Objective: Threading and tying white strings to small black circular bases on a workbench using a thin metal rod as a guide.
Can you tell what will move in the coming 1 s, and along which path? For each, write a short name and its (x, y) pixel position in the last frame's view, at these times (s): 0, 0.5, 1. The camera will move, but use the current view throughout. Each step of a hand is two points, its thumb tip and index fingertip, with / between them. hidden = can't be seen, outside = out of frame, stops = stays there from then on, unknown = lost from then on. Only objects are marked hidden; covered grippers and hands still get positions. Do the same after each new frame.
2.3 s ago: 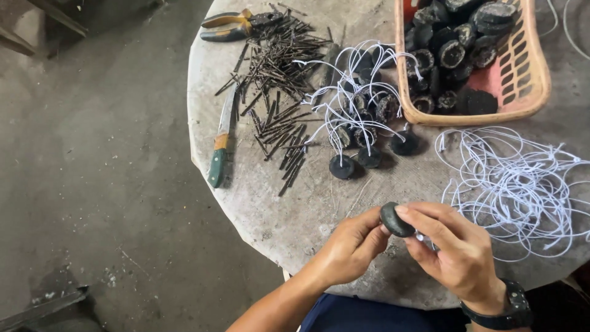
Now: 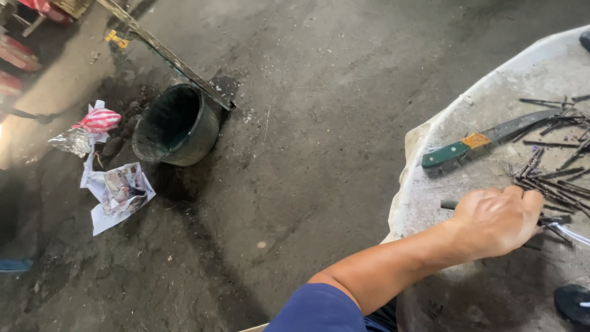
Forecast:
left hand: (539, 227)/(523, 212) (557, 216)/(537, 209) (529, 184)/(531, 183)

